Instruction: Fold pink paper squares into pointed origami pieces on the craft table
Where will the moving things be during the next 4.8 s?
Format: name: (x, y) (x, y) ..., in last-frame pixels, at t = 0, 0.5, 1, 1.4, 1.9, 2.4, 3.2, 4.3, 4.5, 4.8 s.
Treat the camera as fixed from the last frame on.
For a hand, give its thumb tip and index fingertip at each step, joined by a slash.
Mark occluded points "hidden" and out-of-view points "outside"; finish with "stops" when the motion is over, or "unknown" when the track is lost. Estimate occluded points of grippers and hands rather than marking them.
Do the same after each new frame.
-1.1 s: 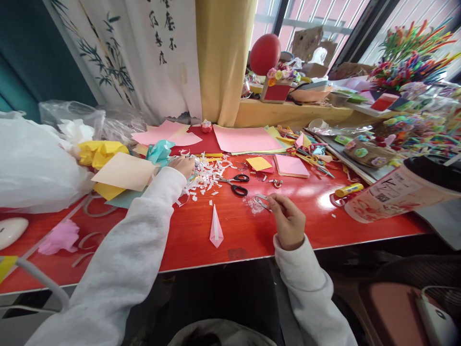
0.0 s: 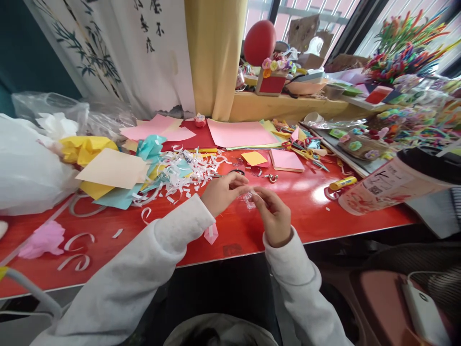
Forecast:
thin roll of double-sided tape: (251, 194) (252, 197) (252, 195) (248, 195) (245, 196) (245, 198) (267, 192) (269, 203) stops
left hand: (252, 188)/(249, 186) (254, 192)/(252, 194) (246, 182)/(250, 174) (253, 196)/(248, 190) (245, 187)/(243, 189) (249, 191)/(246, 187) (243, 181)/(243, 184) (222, 198)/(230, 190) (223, 198)/(227, 195) (213, 207)/(217, 197)
right hand: (255, 199)/(253, 190) (256, 199)/(255, 187) (259, 197)/(254, 194) (255, 199)/(248, 193) (248, 193)/(244, 187) (249, 195)/(244, 194) (269, 191)/(265, 187) (228, 202)/(227, 206) (223, 205)/(228, 208) (227, 210)/(229, 213)

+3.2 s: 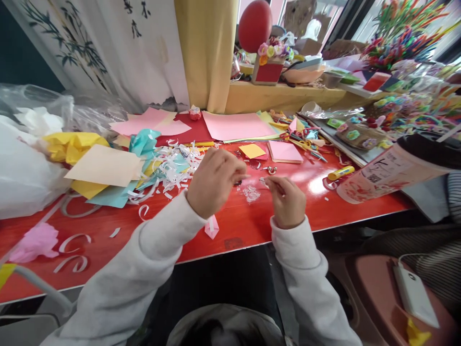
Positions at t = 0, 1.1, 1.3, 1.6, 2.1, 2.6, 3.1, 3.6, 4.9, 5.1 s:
pointed pink origami piece: (212, 227) (212, 227) (212, 227) (212, 227) (215, 225) (227, 194) stops
thin roll of double-sided tape: (267, 184) (269, 195) stops
small piece of white tape: hidden (224, 199) (223, 200) (225, 203) (229, 200) (232, 196) stops
left hand: (243, 173)/(242, 176) (221, 192)/(229, 184) (222, 192)/(226, 189) (212, 201)/(216, 191) (217, 214)/(210, 209) (230, 183)/(224, 180) (232, 185)/(227, 184) stops
right hand: (269, 182)/(264, 180) (227, 195)/(227, 200) (223, 199)/(227, 202) (226, 203)/(228, 207) (219, 226)/(229, 194) (229, 204)/(241, 181) (242, 195)/(240, 197) (242, 195)/(241, 198) (238, 195)/(239, 200) (237, 196)/(239, 200)

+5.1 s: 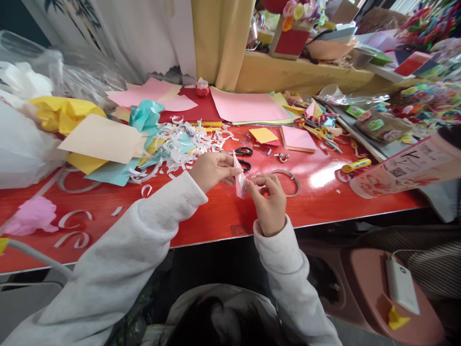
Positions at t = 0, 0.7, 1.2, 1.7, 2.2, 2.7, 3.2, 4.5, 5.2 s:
pointed pink origami piece: (240, 178) (242, 178) (236, 174) (235, 192) (245, 185) stops
thin roll of double-sided tape: (285, 184) (285, 184) (285, 184) (283, 182) (277, 177) (259, 168) (254, 169) (290, 170) (294, 185)
left hand: (248, 172)/(241, 170) (247, 168)/(241, 167) (248, 173)/(242, 164) (241, 184)/(235, 167) (250, 175)/(251, 169) (254, 168)/(249, 170) (247, 159)/(245, 165) (234, 145)/(235, 148) (239, 182)/(249, 167)
right hand: (248, 181)/(249, 186) (254, 179)/(245, 189) (246, 184)/(240, 193) (273, 189)/(278, 183) (275, 190)/(275, 190) (260, 178)/(262, 169) (253, 177)/(247, 163) (292, 164)/(286, 163) (291, 183)/(287, 164)

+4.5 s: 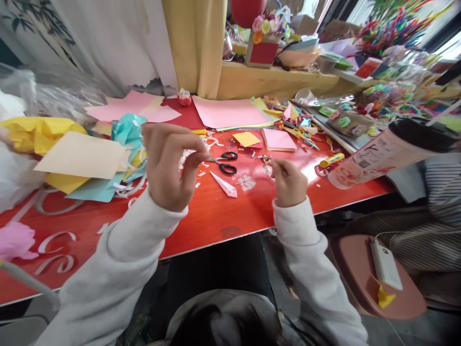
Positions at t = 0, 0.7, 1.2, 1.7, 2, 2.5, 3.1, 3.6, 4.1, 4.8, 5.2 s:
pointed pink origami piece: (225, 185) (225, 185) (225, 185) (225, 185) (225, 185) (231, 177) (233, 180) stops
thin roll of double-sided tape: (270, 170) (277, 184) stops
left hand: (211, 153)/(212, 156) (224, 185)/(233, 171) (224, 181)/(225, 180) (227, 182)/(230, 179) (223, 176)/(230, 173) (229, 179)/(231, 173) (233, 180)/(239, 174) (233, 179)/(239, 174) (235, 180)/(241, 177) (234, 179)/(242, 175) (233, 178)/(239, 166)
right hand: (271, 165)/(267, 163) (274, 181)/(270, 164) (251, 179)/(258, 170) (231, 184)/(232, 188) (245, 179)/(245, 182) (259, 176)/(256, 179) (244, 182)/(241, 184) stops

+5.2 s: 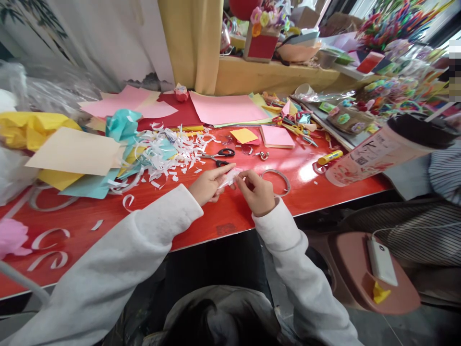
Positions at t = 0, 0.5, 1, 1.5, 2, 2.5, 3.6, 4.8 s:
left hand: (229, 176)/(235, 164) (227, 176)/(233, 162) (228, 176)/(234, 161) (227, 176)/(232, 163) (229, 176)/(236, 170) (230, 176)/(238, 171) (234, 180)/(239, 168) (238, 183)/(232, 183)
right hand: (238, 178)/(239, 182) (237, 177)/(238, 180) (235, 176)/(239, 178) (245, 172)/(247, 180) (238, 177)/(240, 181) (237, 176)/(240, 180) (237, 173)/(249, 181) (238, 176)/(236, 188)

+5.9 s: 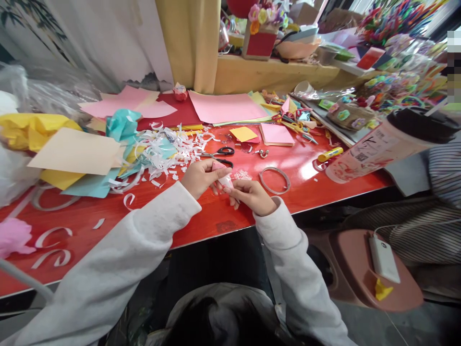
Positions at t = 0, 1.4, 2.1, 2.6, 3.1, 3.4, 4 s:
pointed pink origami piece: (226, 182) (233, 173) (233, 172) (231, 166) (223, 176) (238, 172) (237, 169)
left hand: (231, 165)/(225, 174) (227, 180)/(232, 175) (222, 172)/(226, 168) (199, 154)/(197, 154) (216, 167)/(219, 164) (224, 177)/(226, 175) (228, 174)/(229, 178)
right hand: (227, 190)/(227, 196) (238, 180)/(229, 182) (237, 179)/(227, 178) (239, 177)/(228, 178) (234, 183)/(227, 176) (243, 174)/(238, 168) (242, 175)/(238, 184)

